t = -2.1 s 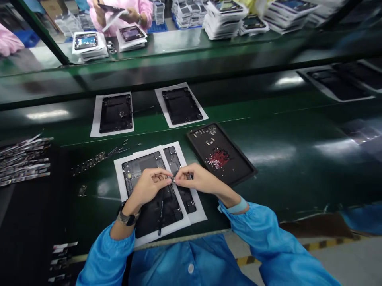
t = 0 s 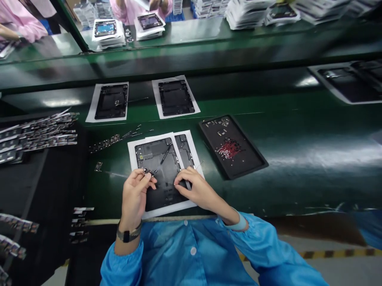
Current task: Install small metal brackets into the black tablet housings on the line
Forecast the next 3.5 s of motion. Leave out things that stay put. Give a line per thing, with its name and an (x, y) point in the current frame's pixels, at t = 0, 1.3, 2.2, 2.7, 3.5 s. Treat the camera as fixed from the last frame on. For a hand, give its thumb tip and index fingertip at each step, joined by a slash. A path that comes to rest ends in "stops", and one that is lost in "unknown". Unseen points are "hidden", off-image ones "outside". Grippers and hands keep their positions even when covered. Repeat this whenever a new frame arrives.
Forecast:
small circuit board with flex cable: (160, 162) (173, 183) (176, 185) (169, 177) (166, 176)
left hand: (152, 173)/(145, 171) (172, 184)/(168, 183) (173, 188)/(170, 186) (158, 186)/(158, 183) (150, 144)/(147, 144)
right hand: (177, 185)/(175, 188) (177, 188)/(177, 191) (174, 190)/(176, 193) (189, 177)/(183, 173) (199, 172)/(195, 169)

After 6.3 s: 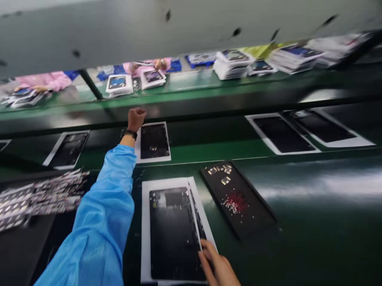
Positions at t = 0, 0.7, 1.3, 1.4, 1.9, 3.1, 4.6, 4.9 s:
small circuit board with flex cable: hidden (114, 237) (119, 263) (124, 272) (126, 266) (184, 263) (172, 254) (171, 251)
left hand: (146, 113)/(147, 114) (103, 231)/(99, 228) (112, 239)/(104, 237) (116, 247)/(108, 243) (121, 243)/(114, 238) (189, 237)/(191, 237) (182, 225)/(181, 220) (180, 225)/(181, 222)
right hand: (196, 255)/(190, 245) (216, 260)/(209, 246) (229, 203)/(224, 200) (225, 202)/(222, 202) (224, 194)/(228, 198) (198, 235)/(187, 218) (187, 227)/(186, 231) (185, 229)/(187, 234)

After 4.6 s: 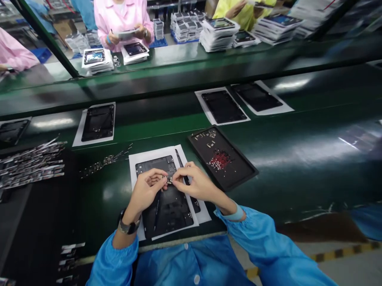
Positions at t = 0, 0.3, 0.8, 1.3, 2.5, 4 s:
small circuit board with flex cable: (159, 199) (158, 198) (157, 201) (158, 200) (154, 195) (181, 196)
left hand: (169, 178)/(168, 176) (168, 180)/(169, 178) (168, 181)/(170, 181) (171, 181)/(170, 181) (135, 193)/(128, 180) (177, 211)/(169, 210)
right hand: (174, 181)/(173, 185) (172, 183)/(174, 187) (172, 184)/(173, 188) (170, 186)/(172, 189) (177, 205)/(177, 209) (176, 212)/(181, 216)

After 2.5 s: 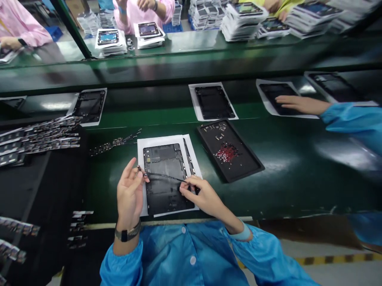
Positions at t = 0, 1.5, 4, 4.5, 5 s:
black tablet housing on white sheet: (168, 178) (168, 178) (144, 107) (135, 105) (135, 105)
black tablet housing on white sheet: (214, 102) (214, 102) hidden hidden (185, 178)
small circuit board with flex cable: (161, 176) (186, 180) (164, 117) (159, 118) (147, 101)
left hand: (144, 171)/(137, 159) (182, 192)/(174, 191) (142, 83)/(139, 85) (159, 98)/(156, 99) (133, 101)/(127, 101)
right hand: (182, 188)/(181, 191) (180, 194)/(184, 198) unknown

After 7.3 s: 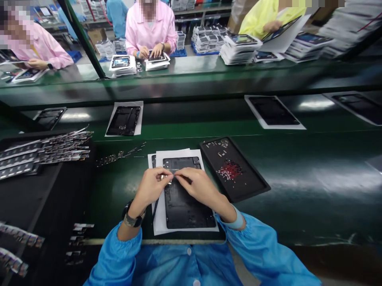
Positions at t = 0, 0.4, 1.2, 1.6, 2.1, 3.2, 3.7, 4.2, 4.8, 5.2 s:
small circuit board with flex cable: (159, 195) (160, 192) (164, 194) (162, 195) (162, 196) (153, 187) (191, 188) (197, 197) (195, 195) (192, 194)
left hand: (173, 176)/(174, 180) (174, 177)/(176, 181) (176, 175)/(176, 173) (173, 176)/(175, 176) (175, 181)/(176, 179) (149, 169)/(146, 164) (183, 201)/(181, 199) (195, 211)/(191, 209) (195, 215)/(197, 221) (192, 212)/(193, 212)
right hand: (176, 176)/(172, 178) (177, 177)/(174, 181) (180, 180)/(176, 183) (175, 180)/(174, 185) (175, 183)/(174, 186) (209, 191)/(206, 190) (200, 208)/(196, 211) (197, 215)/(196, 221) (198, 214)/(197, 219) (199, 216)/(199, 222)

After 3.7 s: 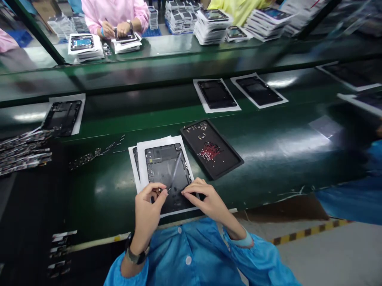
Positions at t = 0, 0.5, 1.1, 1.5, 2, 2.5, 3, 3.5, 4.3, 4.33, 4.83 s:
black tablet housing on white sheet: (216, 94) (216, 94) (216, 94) (216, 94) (216, 94) (216, 94) (216, 94) (216, 94) (216, 94) (216, 94) (177, 94)
small circuit board with flex cable: (174, 175) (182, 182) (180, 180) (177, 180) (180, 181) (180, 182) (180, 182) (184, 184) (173, 183) (173, 182) (170, 179)
left hand: (167, 189)/(165, 187) (179, 195)/(176, 194) (180, 198)/(183, 203) (177, 197)/(178, 196) (179, 196)/(179, 196) (178, 197)/(180, 198) (178, 198)/(181, 200) (181, 200)/(184, 201) (150, 159)/(150, 148) (149, 155)/(149, 145) (148, 140)/(150, 143)
right hand: (183, 192)/(181, 195) (182, 198)/(181, 204) (183, 197)/(183, 202) (184, 199)/(184, 204) (183, 199)/(183, 204) (183, 199)/(184, 206) (182, 201)/(182, 206) (183, 204)/(184, 209) (196, 163)/(192, 161) (194, 159)/(191, 158) (196, 103)/(197, 106)

